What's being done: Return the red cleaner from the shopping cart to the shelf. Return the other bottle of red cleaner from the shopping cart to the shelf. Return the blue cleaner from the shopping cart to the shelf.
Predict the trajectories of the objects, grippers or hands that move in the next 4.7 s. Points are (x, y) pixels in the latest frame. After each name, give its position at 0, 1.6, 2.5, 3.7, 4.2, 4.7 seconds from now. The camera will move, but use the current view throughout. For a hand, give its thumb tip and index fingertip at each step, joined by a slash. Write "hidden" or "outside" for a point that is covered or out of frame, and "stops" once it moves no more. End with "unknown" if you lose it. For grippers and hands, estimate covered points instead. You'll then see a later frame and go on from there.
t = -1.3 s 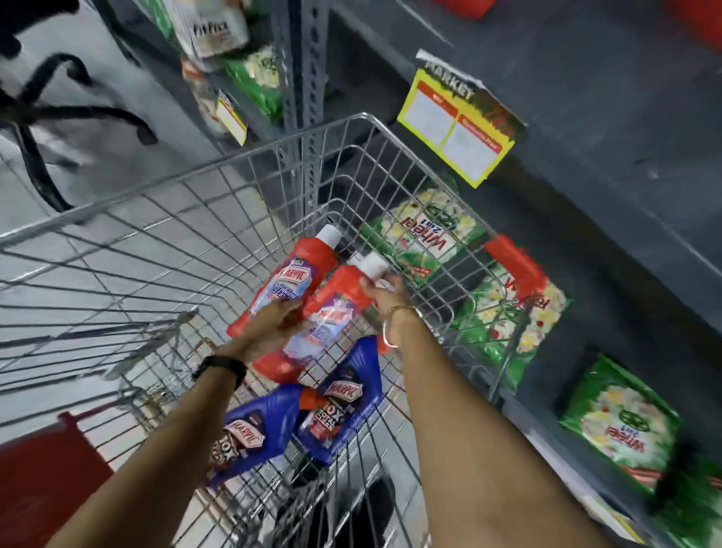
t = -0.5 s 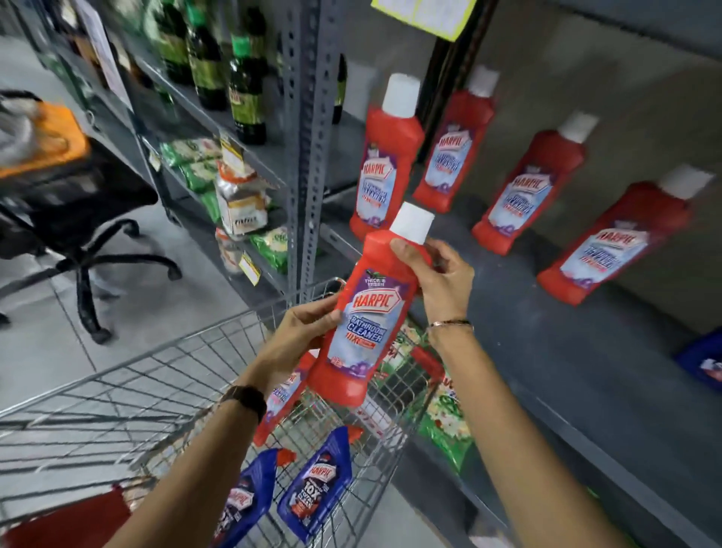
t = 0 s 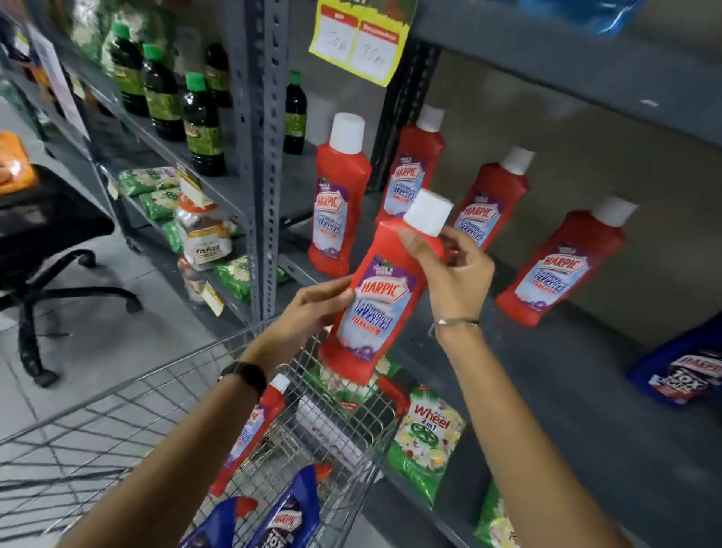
red Harpic bottle with white cap: (380, 294) hidden (435, 241) stops
red Harpic bottle with white cap: (250, 432) (237, 428) (290, 346) (540, 302) (531, 305) (531, 305)
left hand: (357, 294)/(368, 279) (211, 450)/(220, 448) (260, 373)/(277, 357) (481, 332)/(482, 314) (283, 413)/(287, 393) (255, 526)/(254, 530)
right hand: (406, 228)/(425, 225) (271, 401)/(275, 400) (336, 300)/(351, 286) (588, 285)/(606, 262) (331, 382)/(342, 385) (294, 473)/(301, 484)

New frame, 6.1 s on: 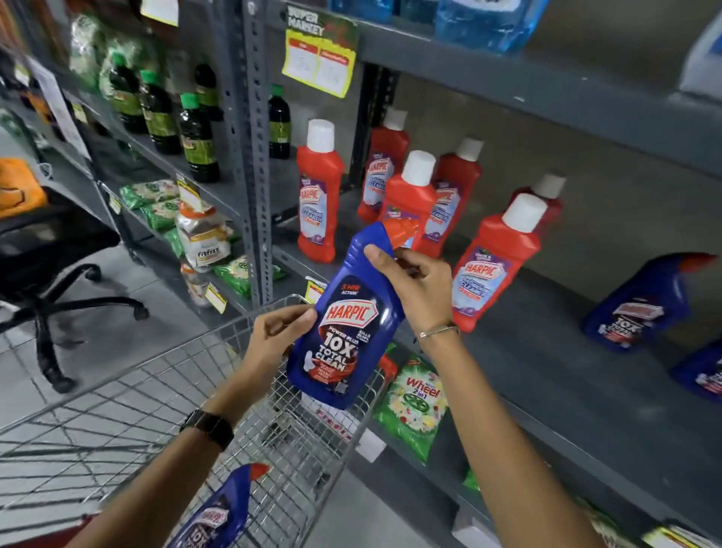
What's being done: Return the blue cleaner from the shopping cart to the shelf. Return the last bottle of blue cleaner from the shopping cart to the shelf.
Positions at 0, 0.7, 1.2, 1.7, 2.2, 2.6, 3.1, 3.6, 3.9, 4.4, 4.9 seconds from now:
blue Harpic bottle with orange cap: (350, 320) outside outside hidden hidden hidden hidden hidden outside stops
blue Harpic bottle with orange cap: (217, 516) (217, 516) (217, 516) (217, 516) (210, 521) (234, 486) (304, 308) (353, 279) (455, 321) (669, 374) (679, 376)
left hand: (327, 323)/(330, 319) (709, 440)/(707, 431) (658, 419)/(675, 386) (262, 403)/(264, 391) (197, 504)/(203, 518) (224, 471)/(238, 472) (282, 312)/(292, 307) (316, 277)/(336, 265) (428, 305)/(438, 300) (656, 372)/(612, 351) outside/(715, 435)
right hand: (369, 247)/(383, 285) outside outside (304, 363)/(311, 366) (238, 479)/(238, 499) (252, 437)/(256, 453) (318, 261)/(323, 278) (363, 222)/(364, 226) (472, 265)/(465, 275) (671, 346)/(669, 337) outside

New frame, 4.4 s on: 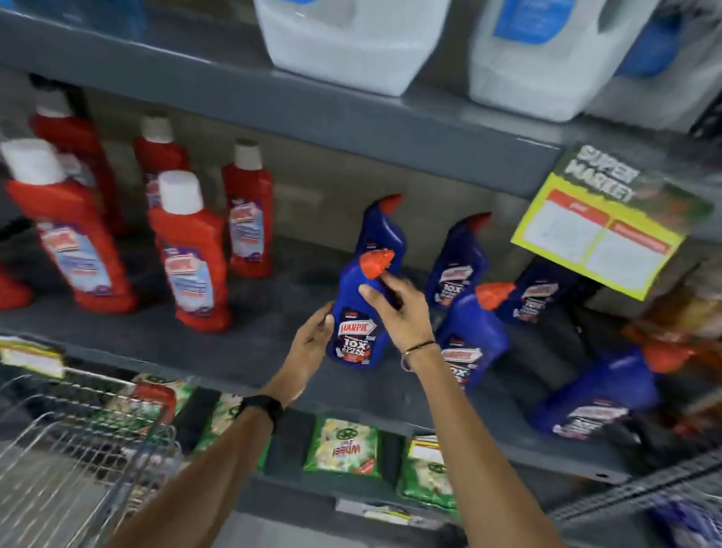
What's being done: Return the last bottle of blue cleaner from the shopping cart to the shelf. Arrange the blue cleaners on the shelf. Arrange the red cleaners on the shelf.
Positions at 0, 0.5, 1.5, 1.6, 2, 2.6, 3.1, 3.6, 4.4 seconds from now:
red Harpic bottle with white cap: (190, 256) (190, 256) (190, 256) (190, 256) (190, 256) (190, 256) (190, 256) (204, 272) (233, 275)
blue Harpic bottle with orange cap: (361, 313) (366, 312) (366, 312) (366, 312) (363, 314) (362, 331) stops
left hand: (346, 316)/(341, 304) (426, 378)/(418, 348) (335, 358)/(319, 342) (331, 326)/(314, 310) (341, 327)/(345, 318) (337, 344)/(339, 331) (166, 289)/(158, 271) (170, 306)/(183, 299) (68, 272)/(79, 262)
right hand: (357, 287)/(367, 277) (483, 390)/(502, 383) (396, 430)/(396, 407) (384, 389)/(395, 359) (380, 357)/(388, 342) (380, 375)/(387, 357) (220, 321)/(242, 290) (203, 335)/(224, 319) (110, 298)/(140, 276)

